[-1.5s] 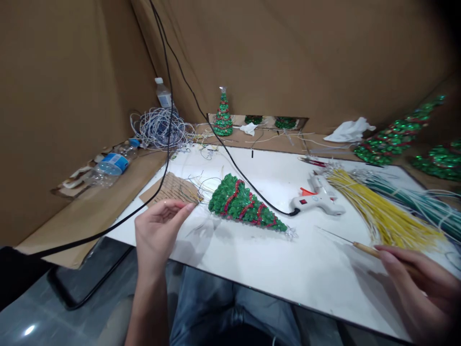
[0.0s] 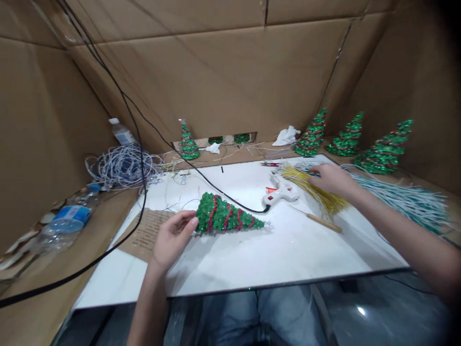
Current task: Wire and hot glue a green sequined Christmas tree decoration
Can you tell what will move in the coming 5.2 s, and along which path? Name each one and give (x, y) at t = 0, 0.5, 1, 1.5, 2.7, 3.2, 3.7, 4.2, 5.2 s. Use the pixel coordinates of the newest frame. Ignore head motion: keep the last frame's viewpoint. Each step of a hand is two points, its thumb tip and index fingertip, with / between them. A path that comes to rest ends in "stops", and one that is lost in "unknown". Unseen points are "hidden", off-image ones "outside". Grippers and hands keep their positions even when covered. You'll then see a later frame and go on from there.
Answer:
thin yellow and white wire: hidden hidden hidden (266, 144) (249, 179) (251, 199) (241, 205) (252, 209) (254, 210)
left hand: (198, 219)/(197, 215) (198, 222)/(198, 221) (198, 222)/(198, 223) (198, 223)/(197, 225) (207, 212)/(202, 219) (212, 200)/(202, 208) (209, 201)/(201, 206) (206, 212)/(196, 215) (207, 207)/(200, 211)
right hand: (306, 176)/(307, 172) (289, 168)/(290, 165) (282, 161)/(284, 159) (282, 127)/(284, 125) (278, 163)/(282, 158) (283, 209)/(269, 194) (270, 211)/(262, 211) (282, 215)/(276, 216) (266, 216)/(261, 215)

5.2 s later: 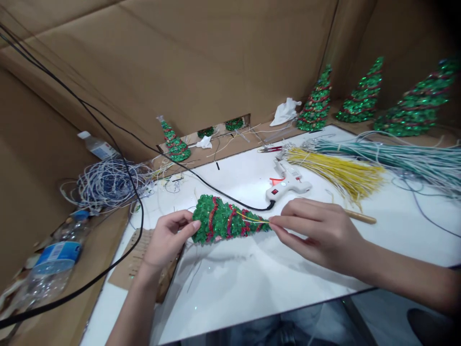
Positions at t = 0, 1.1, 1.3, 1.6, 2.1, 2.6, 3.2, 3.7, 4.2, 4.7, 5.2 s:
thin yellow and white wire: (261, 221) (258, 232) (259, 235) (256, 236) (249, 229) (247, 230) (249, 232) (248, 232) (249, 225) (242, 223) (243, 223)
left hand: (202, 223)/(195, 229) (202, 216)/(198, 218) (202, 216)/(199, 218) (203, 217)/(199, 219) (203, 219)/(198, 220) (203, 220)/(199, 221) (202, 219)/(198, 221) (203, 220)/(201, 219) (203, 220)/(202, 220) stops
right hand: (278, 227)/(271, 226) (269, 236)/(269, 234) (266, 237)/(268, 238) (263, 239)/(269, 245) (253, 229)/(256, 229) (252, 233)/(254, 232) (258, 236)/(258, 236) (257, 237)/(262, 239) (255, 226)/(256, 228) (246, 226)/(253, 231) (249, 227)/(252, 231)

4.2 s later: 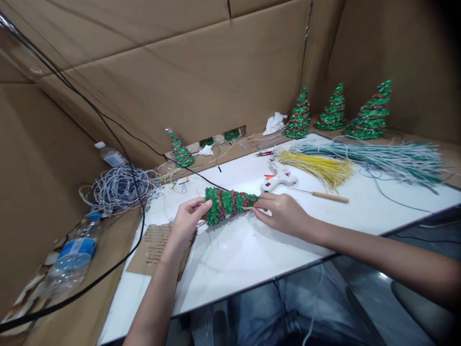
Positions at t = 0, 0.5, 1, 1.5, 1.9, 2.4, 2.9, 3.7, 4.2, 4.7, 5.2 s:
thin yellow and white wire: (251, 209) (245, 206) (246, 207) (245, 207) (244, 205) (244, 207) (242, 206) (243, 211) stops
left hand: (215, 203)/(213, 206) (214, 203)/(212, 208) (214, 203)/(214, 209) (214, 203)/(214, 216) (222, 218)/(222, 210) (213, 203)/(211, 215) (211, 199)/(214, 211) stops
right hand: (256, 207)/(257, 211) (249, 208)/(255, 213) (251, 209)/(254, 214) (250, 210)/(253, 214) (249, 208)/(253, 211) (249, 212)/(250, 216) (247, 209)/(248, 214) (246, 211)/(247, 215) stops

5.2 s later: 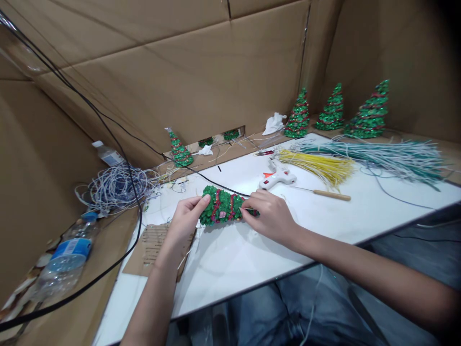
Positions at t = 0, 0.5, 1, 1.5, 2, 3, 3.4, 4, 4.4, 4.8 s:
thin yellow and white wire: (242, 209) (241, 208) (244, 209) (243, 214) (243, 213) (251, 197) (257, 195) (255, 197) (256, 197) (248, 206)
left hand: (212, 196)/(215, 208) (211, 196)/(215, 206) (212, 196)/(211, 212) (214, 196)/(212, 212) (215, 197)/(213, 212) (209, 196)/(208, 211) (210, 201)/(208, 206) (208, 197)/(206, 203) (203, 201)/(201, 205) (223, 211)/(227, 201)
right hand: (245, 207)/(245, 212) (243, 207)/(242, 211) (246, 209)/(244, 214) (244, 213)/(243, 215) (245, 213)/(243, 218) (253, 197)/(251, 201) (256, 196)/(254, 200) (255, 198)/(252, 200) (255, 197)/(252, 200) (250, 206)/(247, 208)

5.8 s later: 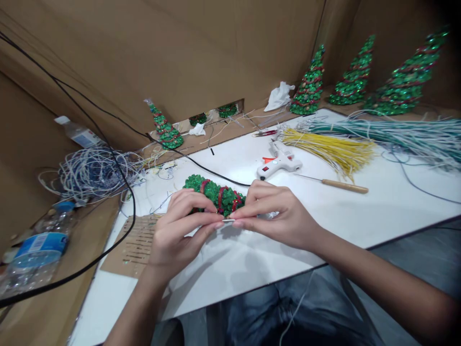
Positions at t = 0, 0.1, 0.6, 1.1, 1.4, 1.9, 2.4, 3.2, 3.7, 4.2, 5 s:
thin yellow and white wire: (228, 220) (228, 220) (232, 223) (232, 222) (234, 225) (235, 227) (231, 225) (232, 225) (230, 226) (238, 203) (238, 203)
left hand: (220, 221)/(225, 222) (222, 222)/(226, 224) (220, 224)/(224, 227) (221, 225)/(225, 226) (224, 226)/(227, 229) (224, 229)/(227, 230) (222, 227)/(226, 227) (224, 228)/(227, 227) (225, 227)/(226, 228) (164, 188)/(164, 183) (192, 191)/(188, 211)
right hand: (235, 225)/(230, 220) (234, 225)/(230, 220) (235, 227)/(234, 228) (235, 228)/(235, 228) (239, 227)/(240, 231) (239, 236)/(238, 232) (242, 229)/(236, 224) (241, 228)/(237, 228) (238, 230)/(236, 228) (245, 205)/(241, 209) (240, 203)/(238, 208)

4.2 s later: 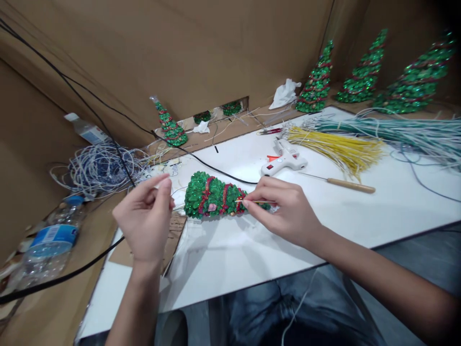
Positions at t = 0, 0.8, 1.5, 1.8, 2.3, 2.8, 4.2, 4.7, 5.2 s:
left hand: (171, 184)/(171, 179) (197, 187)/(193, 206) (192, 183)/(188, 167) (193, 182)/(200, 176) (194, 184)/(201, 176) (193, 183)/(200, 175) (194, 185)/(201, 175) stops
right hand: (250, 202)/(246, 206) (245, 200)/(242, 205) (241, 197)/(241, 202) (238, 199)/(238, 204) (237, 198)/(237, 203) (238, 199)/(236, 201) (243, 200)/(240, 201) (242, 201)/(241, 206) (242, 201)/(241, 205)

